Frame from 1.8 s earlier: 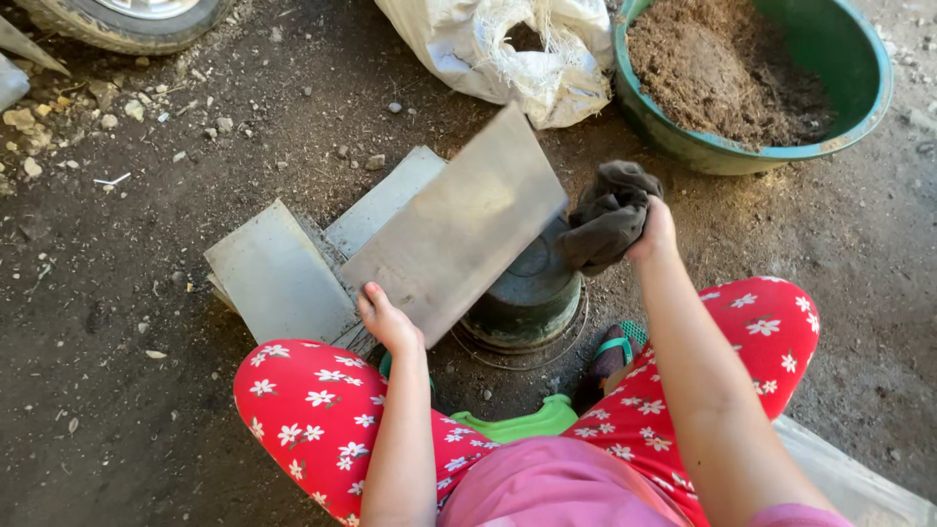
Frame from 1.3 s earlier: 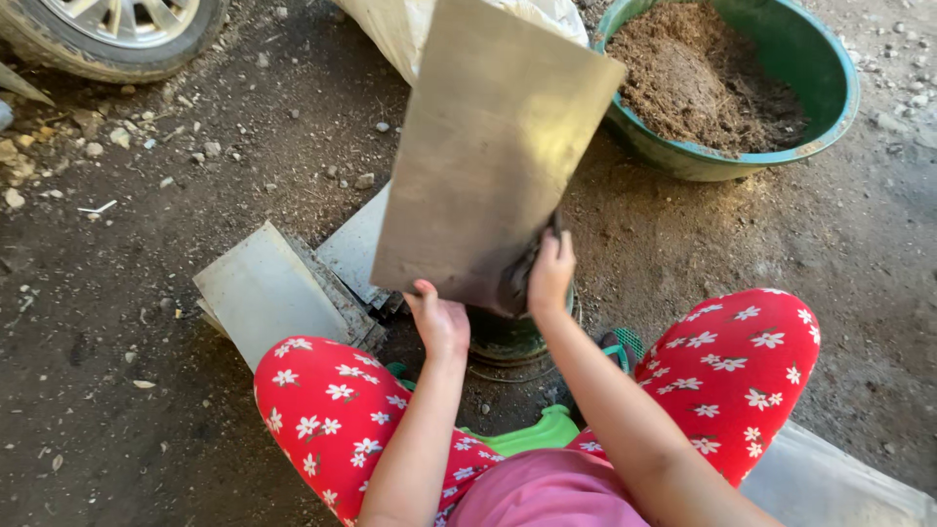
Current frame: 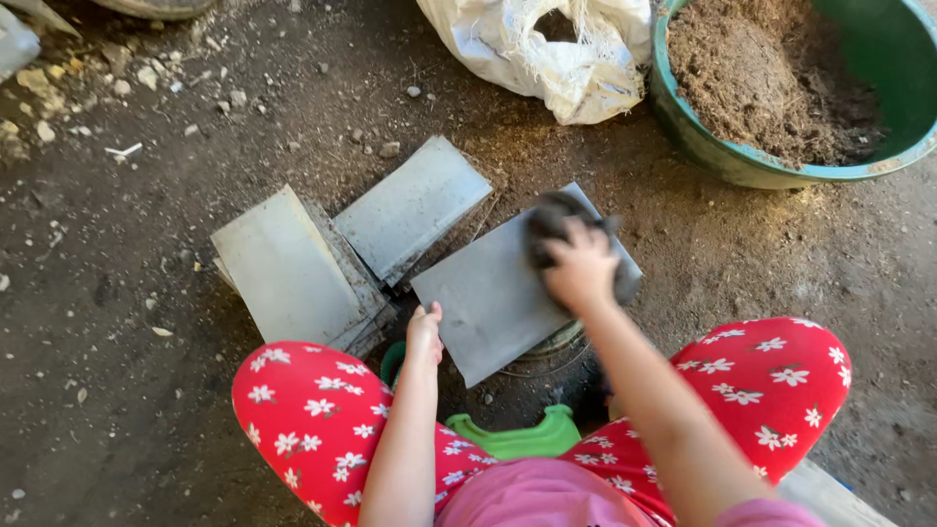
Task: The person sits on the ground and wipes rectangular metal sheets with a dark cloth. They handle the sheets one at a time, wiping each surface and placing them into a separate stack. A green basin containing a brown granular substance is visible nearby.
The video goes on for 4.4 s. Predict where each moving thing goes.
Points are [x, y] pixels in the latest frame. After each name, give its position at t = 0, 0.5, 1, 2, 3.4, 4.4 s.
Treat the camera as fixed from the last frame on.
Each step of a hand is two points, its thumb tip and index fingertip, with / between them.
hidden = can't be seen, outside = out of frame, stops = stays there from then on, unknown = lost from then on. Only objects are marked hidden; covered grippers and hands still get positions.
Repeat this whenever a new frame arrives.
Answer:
dark cloth: [568, 242] [518, 203] [634, 223] [617, 261] [659, 260] [569, 220]
rectangular gray metal sheet: [520, 284] [520, 279] [508, 275] [490, 270] [511, 280] [515, 290]
left hand: [438, 295]/[439, 292] [422, 294]/[435, 290] [431, 288]/[430, 281] [453, 327]/[441, 317] [544, 362]/[549, 365] [431, 300]/[441, 303]
right hand: [551, 274]/[543, 247] [508, 242]/[494, 220] [612, 229]/[605, 202] [629, 257]/[629, 225] [677, 257]/[686, 223] [543, 244]/[529, 219]

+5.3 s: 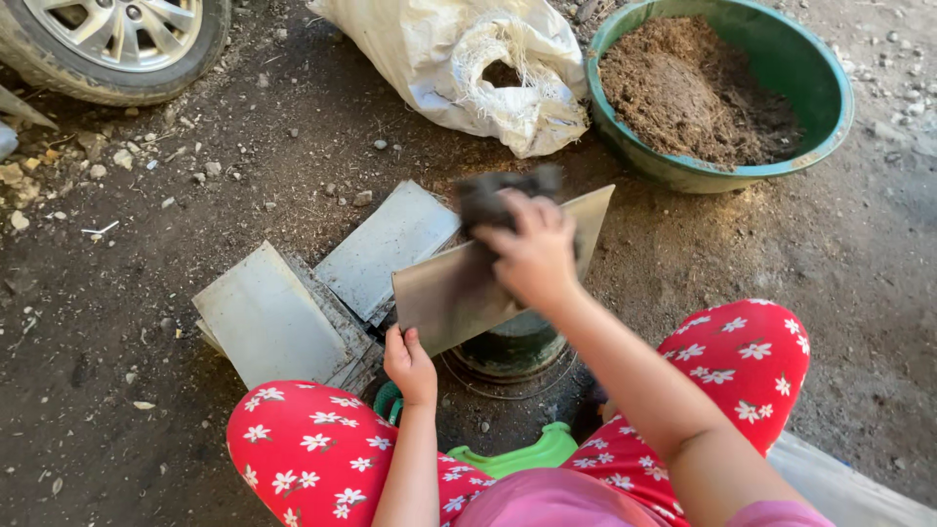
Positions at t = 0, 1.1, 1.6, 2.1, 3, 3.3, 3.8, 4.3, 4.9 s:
dark cloth: [508, 205] [486, 302] [521, 297] [521, 297] [521, 297] [521, 297] [521, 297] [514, 280] [518, 280]
rectangular gray metal sheet: [501, 272] [372, 196] [457, 196] [812, 293] outside [774, 448] stops
left hand: [410, 326]/[409, 321] [396, 312]/[377, 300] [420, 315]/[408, 298] [486, 302]/[490, 288] [391, 290]/[393, 279] [397, 299]/[393, 295] [384, 331]/[381, 328] [317, 380]/[307, 397] [273, 410]/[270, 424]
right hand: [503, 258]/[480, 232] [495, 298]/[484, 268] [530, 275]/[530, 237] [865, 372]/[865, 347] outside outside [487, 305]/[485, 264] [485, 303]/[482, 276] [488, 304]/[485, 277]

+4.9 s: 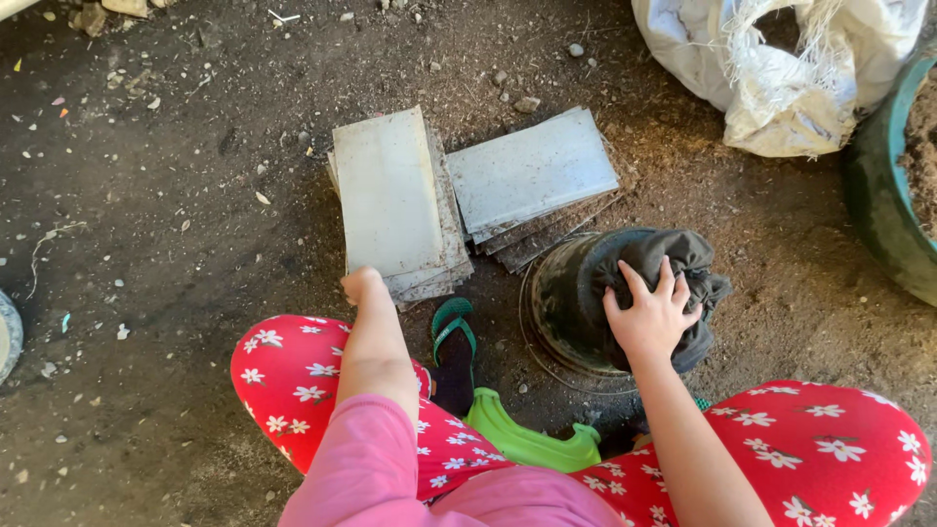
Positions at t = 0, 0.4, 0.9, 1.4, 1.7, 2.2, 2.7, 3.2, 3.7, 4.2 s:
dark cloth: [659, 290] [663, 290] [662, 288] [657, 290] [659, 284] [664, 285] [799, 284] [565, 291] [826, 306] [555, 263]
rectangular pale gray metal sheet: [387, 193] [390, 191] [415, 176] [412, 181] [410, 186] [447, 179] [607, 262] [637, 279] [615, 289] [625, 287]
left hand: [358, 269]/[350, 278] [378, 260]/[345, 271] [451, 250]/[430, 250] [464, 200]/[479, 199] [459, 215]/[462, 212] [455, 233]/[445, 225] [526, 279]/[531, 274] [511, 297]/[517, 287] [515, 291]/[518, 287] [507, 267]/[510, 255]
right hand: [608, 293]/[623, 264] [607, 293]/[624, 262] [606, 290]/[621, 261] [603, 295]/[619, 268] [603, 298]/[619, 269] [610, 314]/[625, 265] [841, 304]/[878, 253] [516, 333]/[516, 303] [787, 283]/[801, 262] [525, 277]/[508, 255]

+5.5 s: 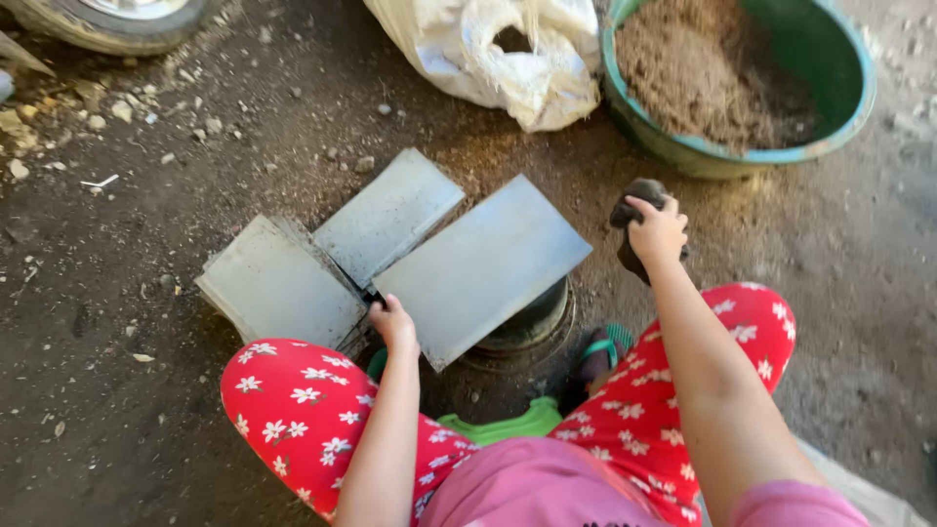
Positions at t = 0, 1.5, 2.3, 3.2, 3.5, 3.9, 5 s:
dark cloth: [644, 227] [617, 202] [606, 198] [609, 201] [618, 175] [456, 279] [557, 252]
rectangular pale gray metal sheet: [480, 269] [476, 275] [482, 247] [480, 256] [491, 269] [507, 272] [482, 270]
left hand: [386, 284]/[383, 287] [437, 292]/[401, 256] [518, 363]/[499, 340] [420, 275]/[374, 265] [416, 299]/[384, 301] [411, 290]/[412, 281] [410, 289]/[417, 286]
right hand: [628, 216]/[622, 187] [615, 210]/[604, 179] [605, 203]/[596, 173] [611, 203]/[604, 174] [623, 182]/[615, 148] [424, 305]/[403, 290] [541, 280]/[525, 256]

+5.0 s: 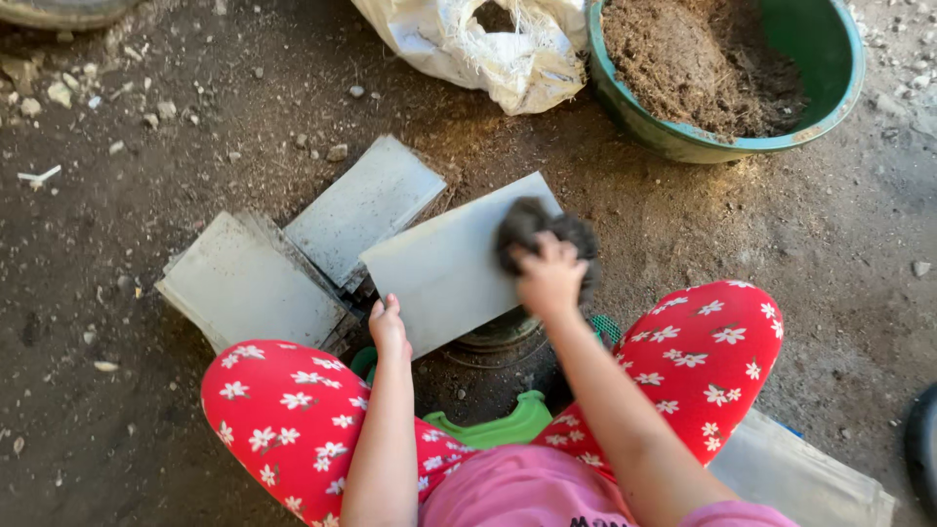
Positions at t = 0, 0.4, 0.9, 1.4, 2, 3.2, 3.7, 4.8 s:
dark cloth: [545, 246] [634, 185] [487, 167] [618, 210] [617, 225] [630, 216] [444, 271] [478, 281]
rectangular pale gray metal sheet: [466, 263] [469, 259] [476, 227] [489, 205] [485, 260] [486, 262] [488, 273] [478, 271]
left hand: [390, 286]/[397, 281] [382, 272]/[383, 266] [374, 256]/[373, 243] [390, 263]/[391, 259] [392, 309]/[391, 303] [429, 317]/[427, 306] [402, 308]/[402, 300] [410, 314]/[408, 304]
right hand: [528, 275]/[511, 250] [618, 181]/[612, 151] [474, 216]/[448, 189] [645, 180]/[641, 141] [637, 202]/[630, 167] [617, 219]/[609, 203] [423, 301]/[397, 290] [459, 318]/[434, 308]

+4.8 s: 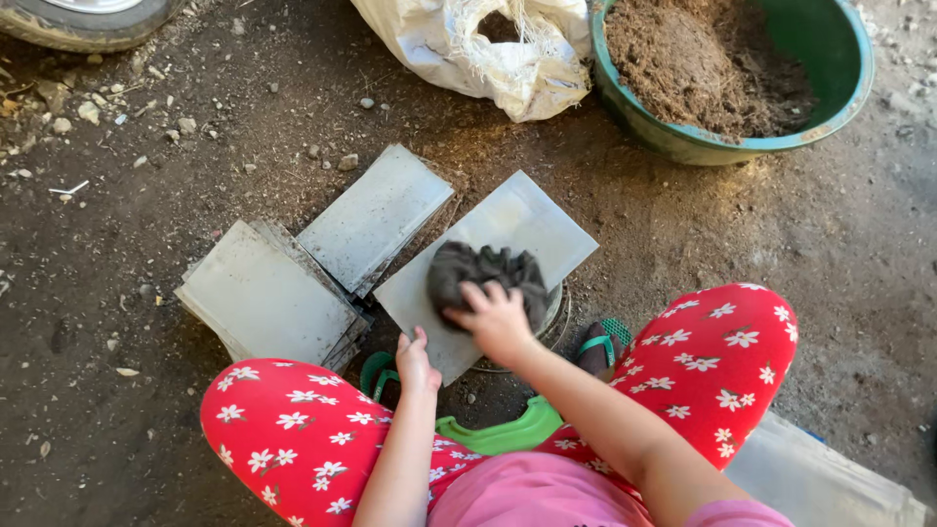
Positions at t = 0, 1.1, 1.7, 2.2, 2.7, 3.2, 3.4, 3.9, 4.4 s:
dark cloth: [486, 284] [333, 236] [361, 177] [372, 172] [287, 140] [372, 205] [403, 206] [321, 234] [426, 264]
rectangular pale gray metal sheet: [486, 275] [504, 268] stops
left hand: [420, 319]/[418, 309] [312, 238]/[338, 210] [274, 234]/[268, 213] [301, 222]/[268, 205] [380, 197]/[329, 190] [344, 215]/[375, 203] [334, 224]/[354, 231] [283, 221]/[302, 207] [392, 241]/[413, 223]
right hand: [468, 321]/[443, 312] [334, 264]/[302, 236] [370, 93]/[353, 96] [371, 67]/[366, 60] [262, 48]/[249, 33] [395, 198]/[389, 179] [425, 155]/[408, 135] [407, 257]/[415, 211] [409, 301]/[405, 217]

